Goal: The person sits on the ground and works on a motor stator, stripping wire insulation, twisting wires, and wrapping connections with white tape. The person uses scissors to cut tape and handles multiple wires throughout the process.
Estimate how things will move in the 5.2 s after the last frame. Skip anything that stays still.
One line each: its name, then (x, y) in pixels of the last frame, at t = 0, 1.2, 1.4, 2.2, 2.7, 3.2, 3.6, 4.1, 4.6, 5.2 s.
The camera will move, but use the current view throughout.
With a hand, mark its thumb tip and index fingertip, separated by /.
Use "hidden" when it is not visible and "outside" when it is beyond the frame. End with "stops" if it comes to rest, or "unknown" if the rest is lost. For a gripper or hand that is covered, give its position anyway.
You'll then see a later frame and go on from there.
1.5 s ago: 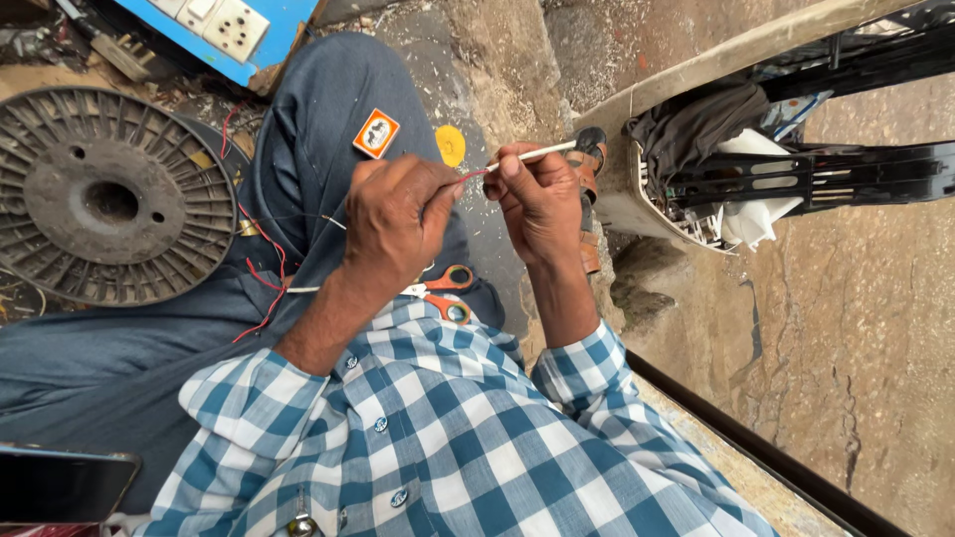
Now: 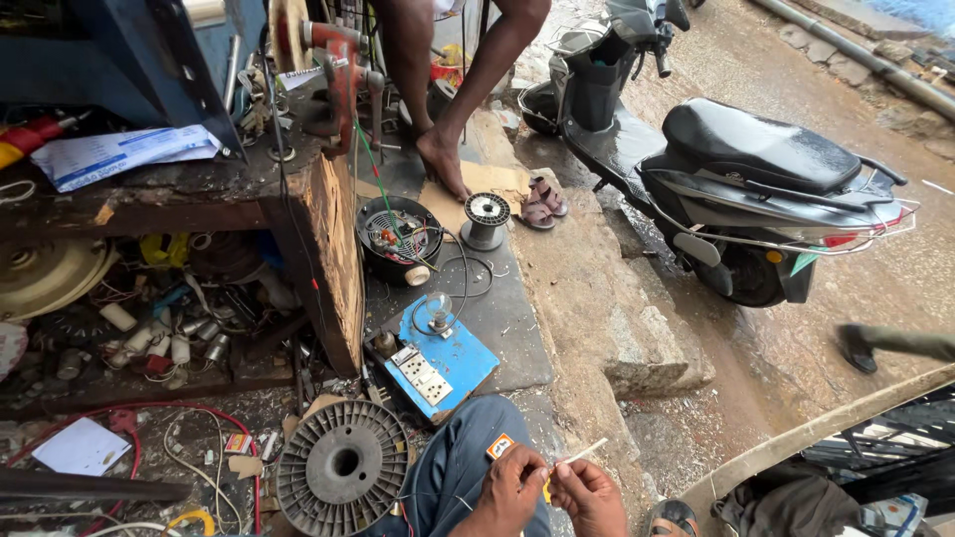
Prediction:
white insulating sleeve: (582, 453) (588, 475) (591, 472) (594, 480) (590, 479) (590, 480) (584, 486) (575, 487) (566, 492) (555, 494)
left hand: (555, 455)/(548, 451) (561, 471)/(550, 475) (563, 475)/(553, 474) (561, 476)/(557, 472) (562, 480)/(556, 474) (559, 480)/(552, 478) (556, 490)/(547, 491) (553, 500)/(540, 498) (550, 505)/(541, 506) (562, 501)/(553, 498)
right hand: (557, 448)/(548, 448) (559, 459)/(552, 467) (562, 459)/(554, 466) (558, 457)/(553, 455) (561, 458)/(555, 459) (559, 463)/(554, 462) (553, 470)/(548, 470) (544, 480)/(542, 482) (601, 461)/(578, 459) (580, 454)/(563, 450)

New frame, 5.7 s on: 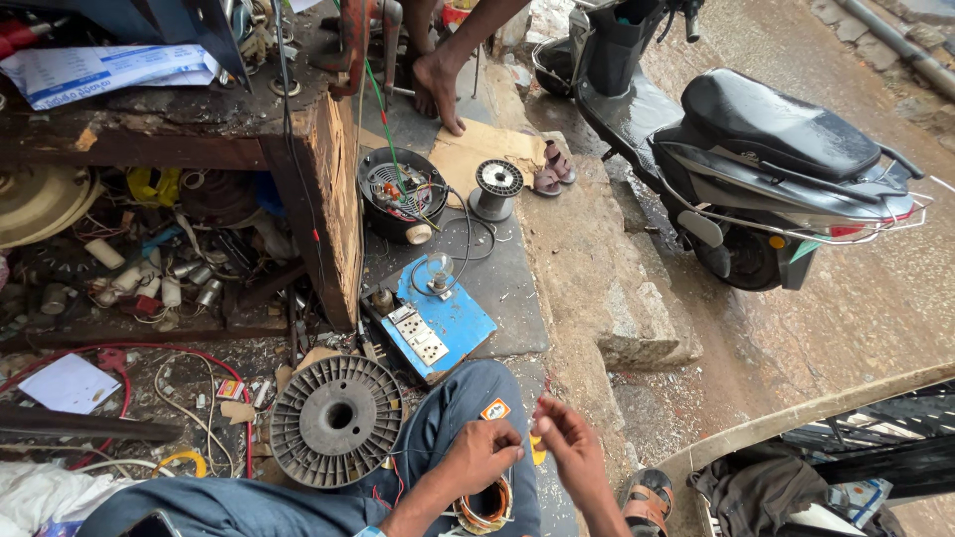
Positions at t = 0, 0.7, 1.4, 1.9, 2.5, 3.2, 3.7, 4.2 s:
white insulating sleeve: (526, 445) (508, 441) (501, 436) (497, 451) (492, 456) stops
left hand: (532, 447)/(528, 442) (524, 424)/(524, 424) (519, 435)/(520, 427) (523, 444)/(522, 434) (514, 472)/(511, 458) stops
right hand: (536, 413)/(533, 397) (492, 454)/(491, 450) (497, 451)/(498, 431) (509, 483)/(508, 478) (516, 495)/(513, 500) stops

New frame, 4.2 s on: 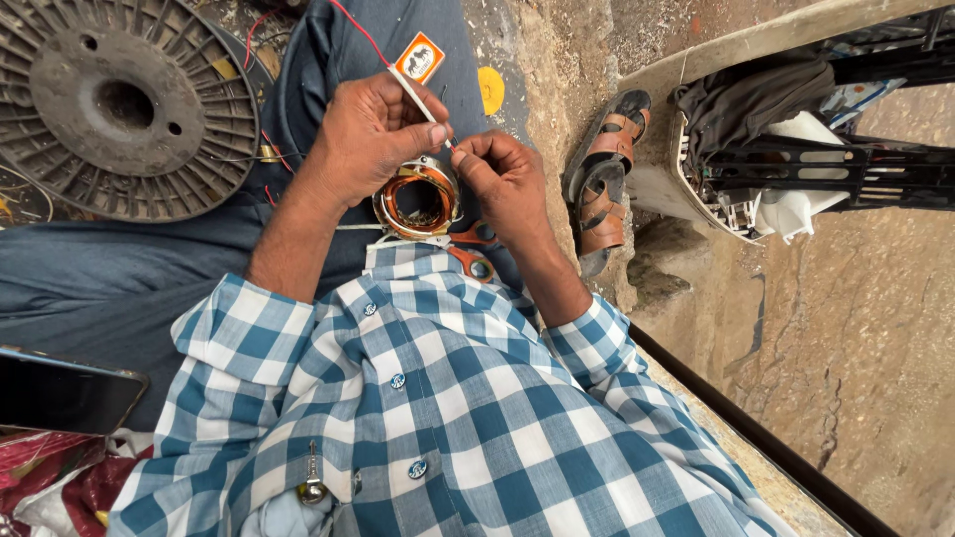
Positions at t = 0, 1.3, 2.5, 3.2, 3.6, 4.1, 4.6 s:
motor stator with copper windings and lead wires: (416, 198) (416, 198) (416, 198) (423, 199) (427, 196) (420, 154) (407, 149)
white insulating sleeve: (418, 103) (440, 115) (478, 139) (476, 135) (496, 147) (489, 111) (506, 106)
left hand: (444, 134)/(441, 117) (453, 152)/(452, 136) (331, 171)/(329, 155) (422, 199)/(409, 163) (417, 168)/(419, 160) (414, 154)/(384, 118) (527, 158)/(541, 136)
right hand: (460, 156)/(458, 161) (461, 171)/(458, 162) (485, 183)/(476, 179) (470, 164)/(458, 167) (495, 175)/(500, 165) (550, 134)/(551, 129) (609, 123)/(596, 126)

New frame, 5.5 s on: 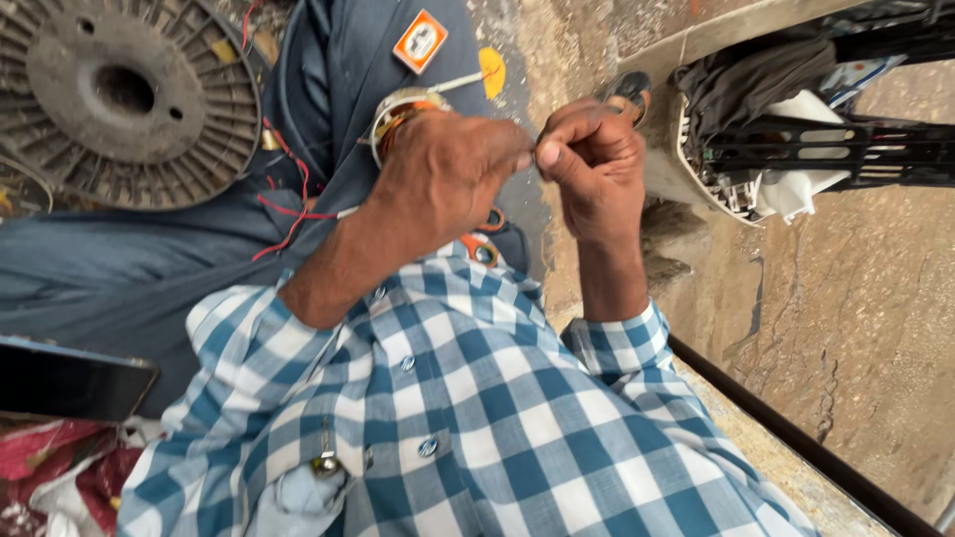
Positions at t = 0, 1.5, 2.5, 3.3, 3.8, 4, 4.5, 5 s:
white insulating sleeve: hidden hidden hidden hidden (495, 142) (504, 136) (495, 97) (498, 59)
left hand: (527, 155)/(516, 157) (478, 124)/(483, 110) (466, 104)/(463, 90) (473, 121)/(470, 105) (487, 141)/(486, 120) (476, 137)/(475, 124) (459, 90)/(458, 89) (469, 79)/(465, 67)
right hand: (546, 148)/(557, 148) (436, 217)/(436, 205) (464, 230)/(467, 211) (457, 223)/(459, 211) (507, 152)/(507, 148) (505, 148)/(512, 126) (505, 98)/(514, 95) (522, 19)/(509, 13)

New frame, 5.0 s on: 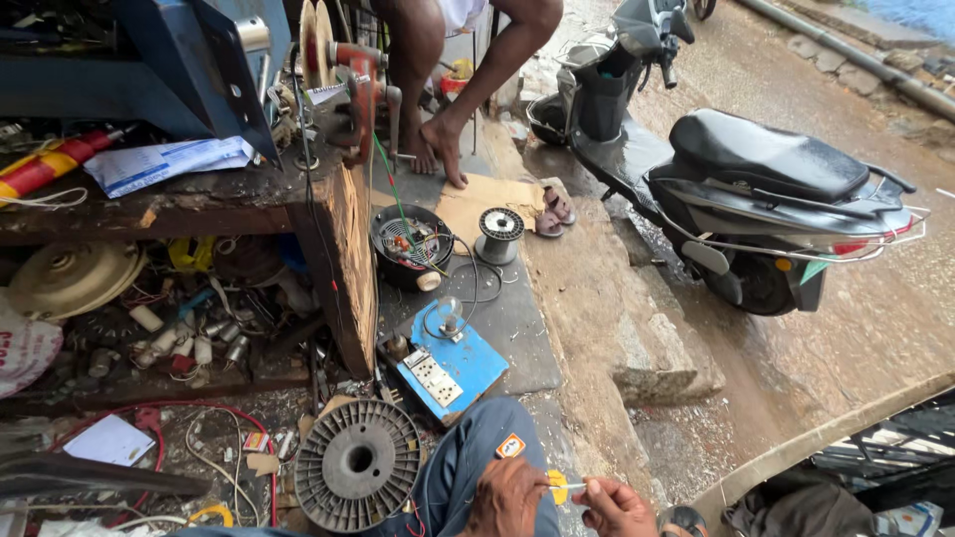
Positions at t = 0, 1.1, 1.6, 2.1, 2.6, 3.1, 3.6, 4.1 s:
white insulating sleeve: (570, 486) (584, 485) (575, 489) (577, 495) (593, 484) (601, 490) (599, 494) (611, 491)
left hand: (550, 487)/(547, 479) (556, 482)/(547, 485) (553, 486)/(550, 485) (553, 490)/(550, 490) (555, 499)/(553, 496) (557, 504)/(553, 500) (562, 504)/(556, 501) (567, 503)/(563, 482)
right hand: (582, 463)/(575, 462) (566, 478)/(560, 474) (556, 484)/(550, 479) (580, 499)/(576, 477) (576, 479)/(572, 471) (581, 486)/(576, 479) (584, 488)/(579, 484) (593, 483)/(588, 481)

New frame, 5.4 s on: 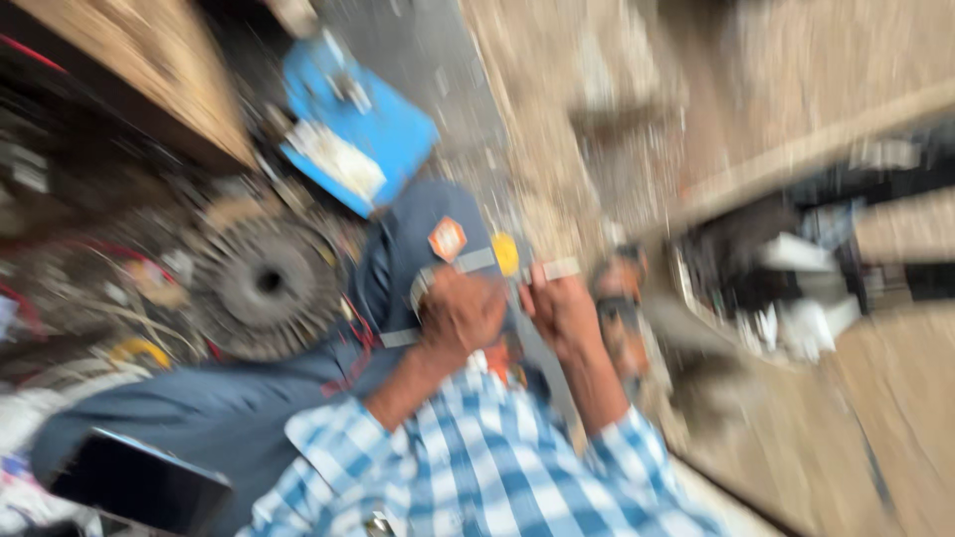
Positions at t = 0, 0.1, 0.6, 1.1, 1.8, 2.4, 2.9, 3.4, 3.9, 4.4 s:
white insulating sleeve: (557, 270) (552, 277) (546, 289) (544, 291) (549, 289) (548, 288) (536, 290) stops
left hand: (509, 286)/(492, 298) (509, 299)/(492, 310) (516, 305)/(511, 304) (513, 300)/(505, 297) (500, 317)/(495, 311) (497, 300)/(494, 303) (492, 300)/(488, 299) (492, 299)/(488, 299) (496, 297)/(489, 303) (512, 280)/(510, 256)
right hand: (531, 272)/(536, 262) (537, 273)/(533, 273) (534, 293)/(525, 293) (531, 295)/(526, 292) (533, 295)/(530, 290) (533, 291)/(529, 287) (522, 293)/(517, 289) (519, 291)/(516, 288) (519, 292)/(515, 290) (512, 298)/(511, 291)

